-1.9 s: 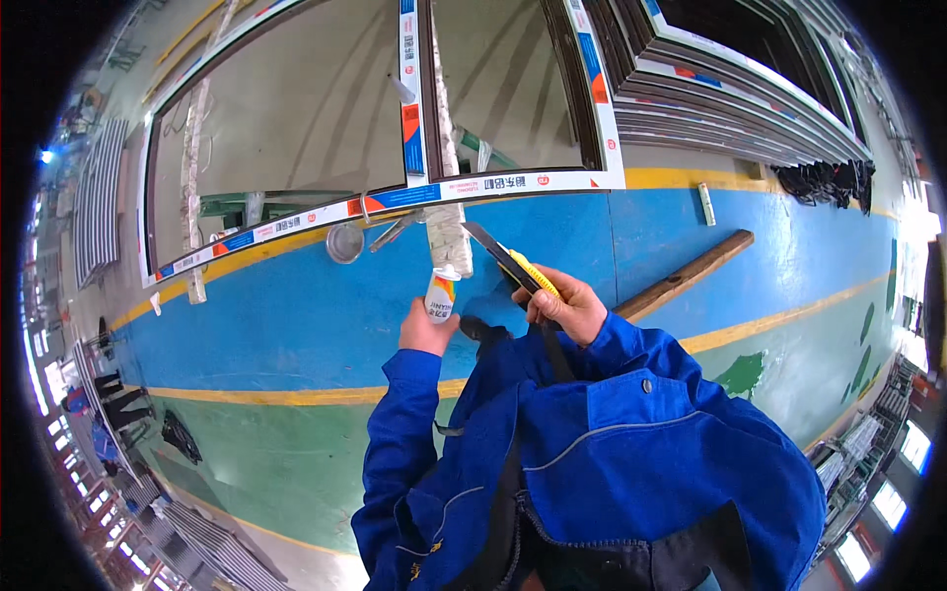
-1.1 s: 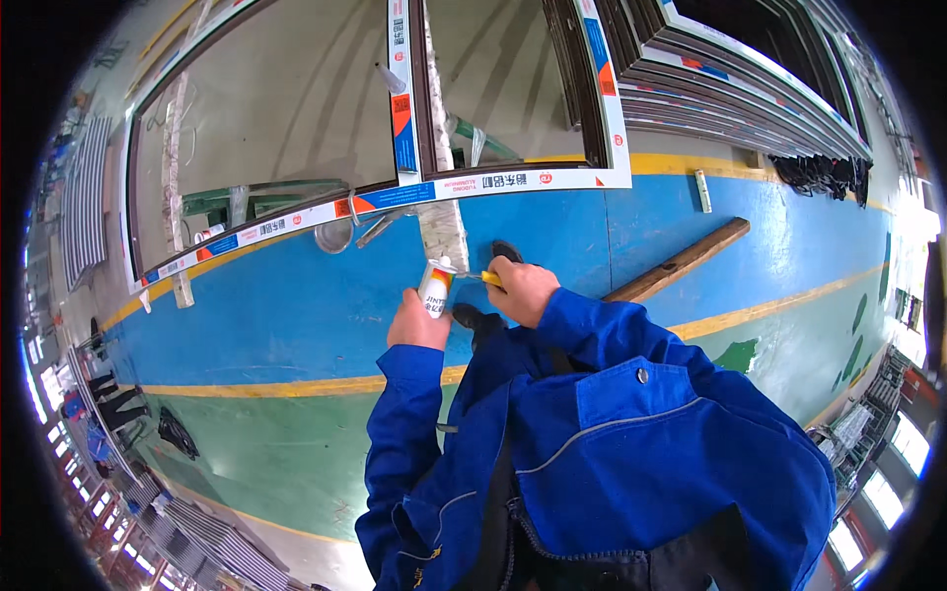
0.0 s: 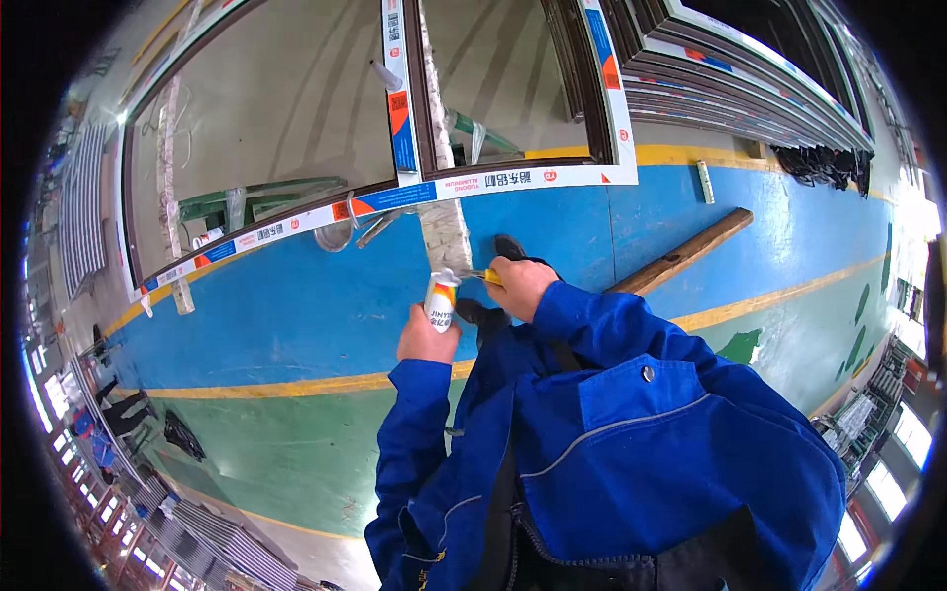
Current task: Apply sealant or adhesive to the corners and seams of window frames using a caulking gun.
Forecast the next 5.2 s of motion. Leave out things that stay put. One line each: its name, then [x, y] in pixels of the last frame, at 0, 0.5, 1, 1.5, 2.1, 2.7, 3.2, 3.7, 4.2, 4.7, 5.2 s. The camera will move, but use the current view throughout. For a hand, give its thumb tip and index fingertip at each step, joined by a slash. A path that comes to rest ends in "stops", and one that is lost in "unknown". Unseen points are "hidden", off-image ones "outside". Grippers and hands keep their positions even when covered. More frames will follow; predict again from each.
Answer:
white sealant cartridge: [440, 307] [448, 314] [451, 314] [450, 312] [452, 310] [453, 310] [454, 307] stops
left hand: [450, 323]/[428, 313] [462, 322]/[438, 317] [466, 321]/[440, 314] [467, 322]/[440, 315] [467, 322]/[440, 313] [468, 322]/[442, 314] [469, 322]/[449, 311] [470, 321]/[452, 312] [469, 320]/[450, 308] [468, 320]/[444, 313] [467, 320]/[443, 313]

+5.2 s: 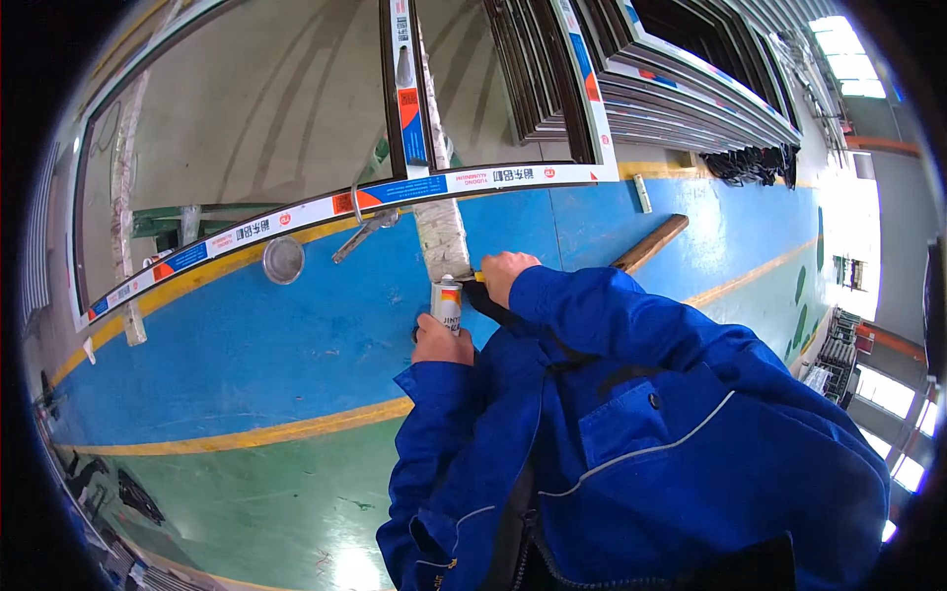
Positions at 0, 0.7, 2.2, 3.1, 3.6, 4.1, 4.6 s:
left hand: [457, 329]/[431, 325] [463, 334]/[448, 320] [459, 335]/[450, 322] [450, 322]/[429, 321] [456, 323]/[433, 315] [465, 330]/[455, 318] [457, 333]/[452, 325]

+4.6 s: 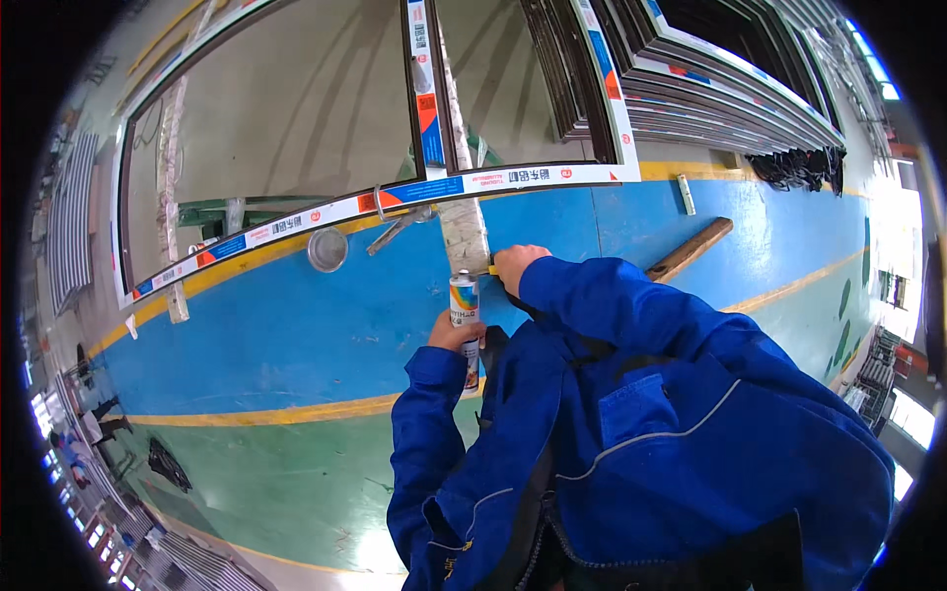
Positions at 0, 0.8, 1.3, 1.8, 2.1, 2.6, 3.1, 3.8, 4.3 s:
white sealant cartridge: [465, 309] [466, 303] [464, 313] [430, 335] [427, 359] [392, 400] [378, 402] [381, 382] [399, 370]
yellow and black utility knife: [493, 270] [491, 268] [490, 281] [474, 288] [459, 310] [432, 308] [398, 348] [414, 301] [430, 333]
left hand: [480, 327]/[477, 319] [486, 316]/[470, 304] [482, 315]/[453, 307] [451, 337]/[419, 320] [453, 379]/[436, 354] [423, 401]/[397, 385] [395, 404]/[355, 403] [405, 387]/[371, 382] [420, 380]/[387, 368]
right hand: [508, 273]/[509, 271] [507, 270]/[509, 270] [488, 289]/[492, 285] [479, 292]/[473, 281] [459, 316]/[450, 309] [426, 323]/[430, 311] [386, 379]/[385, 370] [403, 344]/[411, 335] [439, 334]/[438, 320]

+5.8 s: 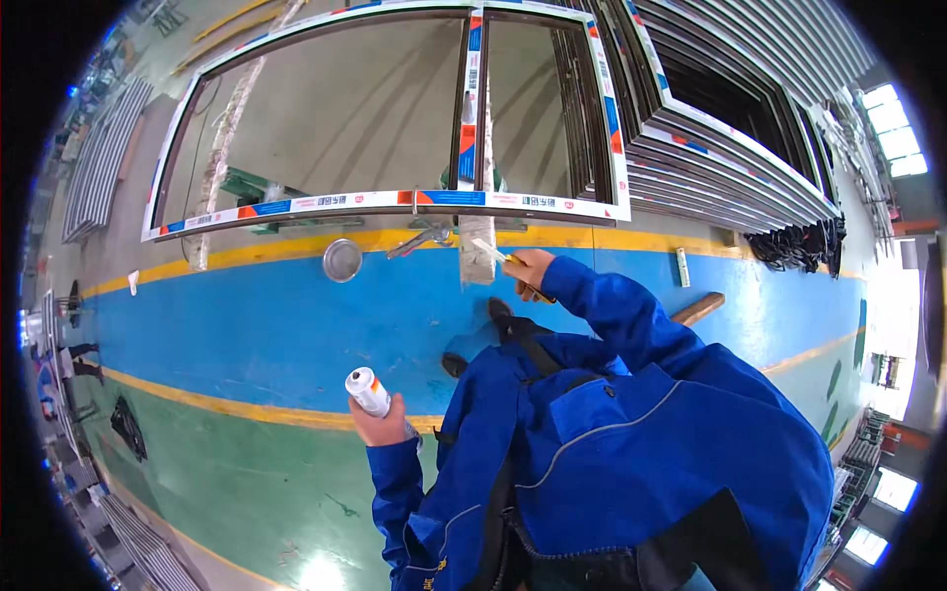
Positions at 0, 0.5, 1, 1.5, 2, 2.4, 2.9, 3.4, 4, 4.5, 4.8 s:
white sealant cartridge: [373, 397] [383, 396] [385, 388] [386, 382] [390, 387] [387, 386] [387, 379] [385, 373] [368, 378] [352, 378] [350, 384]
yellow and black utility knife: [516, 266] [518, 267] [536, 269] [508, 274] [536, 285] [514, 286] [546, 300] [557, 287] [556, 304] [562, 316] [654, 343]
left hand: [397, 396]/[366, 384] [404, 397]/[373, 385] [407, 390]/[376, 377] [410, 385]/[382, 373] [413, 389]/[385, 377] [409, 390]/[380, 376] [410, 384]/[381, 369] [408, 378]/[381, 364] [390, 379]/[362, 367] [378, 377]/[348, 363] [371, 380]/[345, 370]
right hand: [504, 267]/[511, 274] [499, 252]/[513, 274] [528, 277]/[532, 277] [515, 290]/[509, 259] [539, 299]/[535, 270] [514, 276]/[507, 289] [542, 290]/[535, 303] [561, 298]/[540, 258] [549, 344]/[521, 271] [563, 365]/[516, 291] [675, 392]/[562, 340]

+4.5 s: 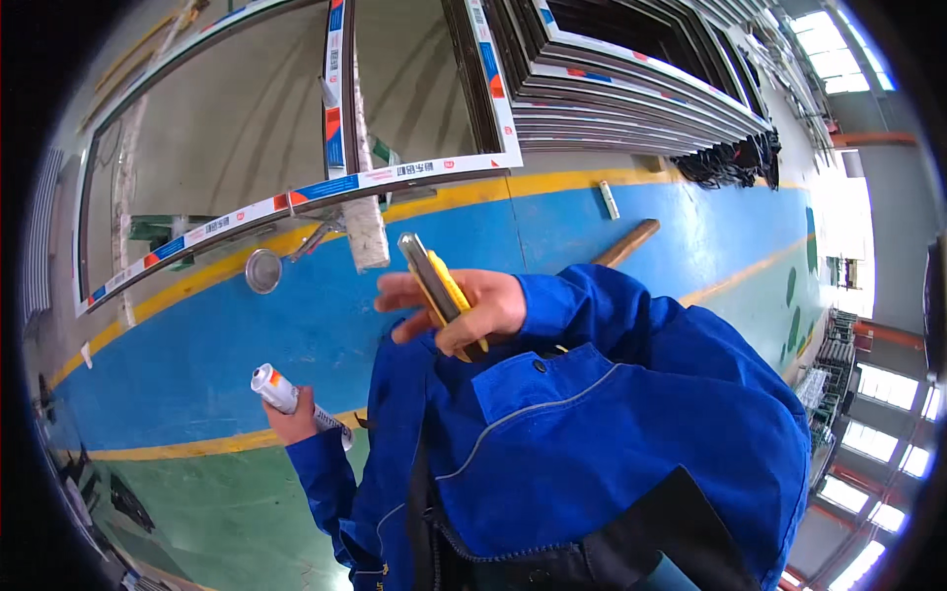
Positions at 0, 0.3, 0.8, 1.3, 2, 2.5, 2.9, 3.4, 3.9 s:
white sealant cartridge: [284, 396] [283, 403] [282, 406] [274, 413] [266, 404] [255, 387] [261, 401] [265, 398] [261, 344]
yellow and black utility knife: [442, 295] [526, 318] [539, 373] [503, 418] [595, 418] [565, 414] hidden hidden hidden
translucent plastic nozzle: [329, 92] [329, 92] [329, 92] [329, 92] [329, 92] [329, 92] [329, 92] [341, 94] [301, 112]
left hand: [306, 388]/[278, 382] [300, 394]/[275, 389] [301, 399]/[279, 398] [293, 405]/[272, 404] [286, 396]/[260, 393] [277, 379]/[241, 373] [281, 387]/[246, 381] [287, 381]/[248, 381] [294, 337]/[252, 325]
right hand: [452, 348]/[390, 279] [561, 372]/[425, 332] [557, 413]/[459, 392] [535, 442]/[449, 437] [617, 460]/[516, 439] [596, 443]/[490, 390] [551, 325]/[478, 302] [328, 114]/[340, 87] [326, 70]/[317, 95]

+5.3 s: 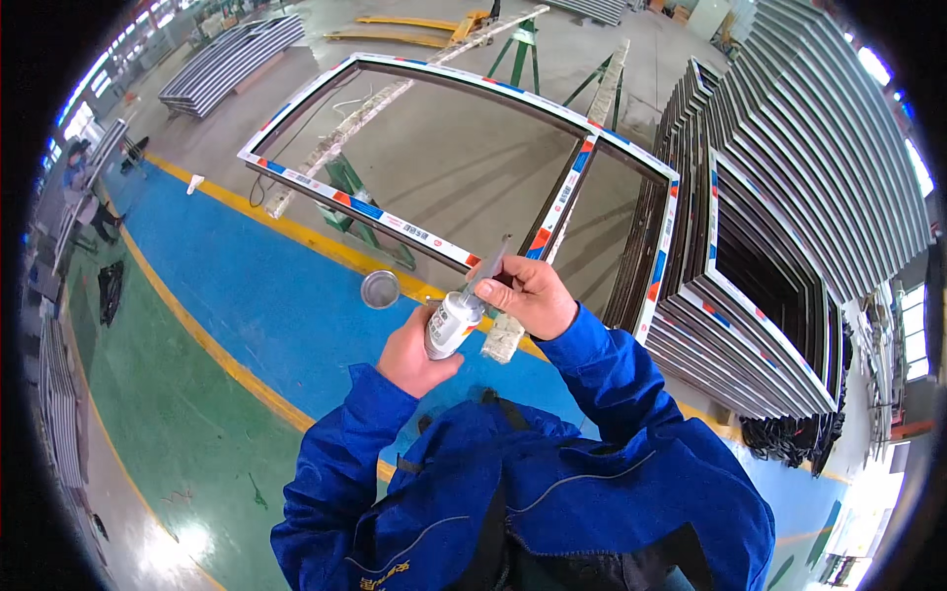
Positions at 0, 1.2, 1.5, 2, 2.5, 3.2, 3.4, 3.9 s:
white sealant cartridge: [448, 328] [450, 318] [469, 321] [468, 321] [446, 327] stops
translucent plastic nozzle: [487, 270] [488, 270] [506, 272] [506, 273] [485, 279] [478, 275] [480, 273] [474, 284]
left hand: [459, 356]/[443, 314] [456, 342]/[438, 308] [475, 345]/[456, 308] [471, 347]/[452, 308] [458, 351]/[438, 314] stops
right hand: [480, 290]/[471, 280] [467, 281]/[474, 276] [488, 296]/[491, 283] [484, 293]/[482, 269] [475, 300]/[472, 281] [465, 302]/[463, 281] [458, 299]/[456, 281] [457, 300]/[454, 287]

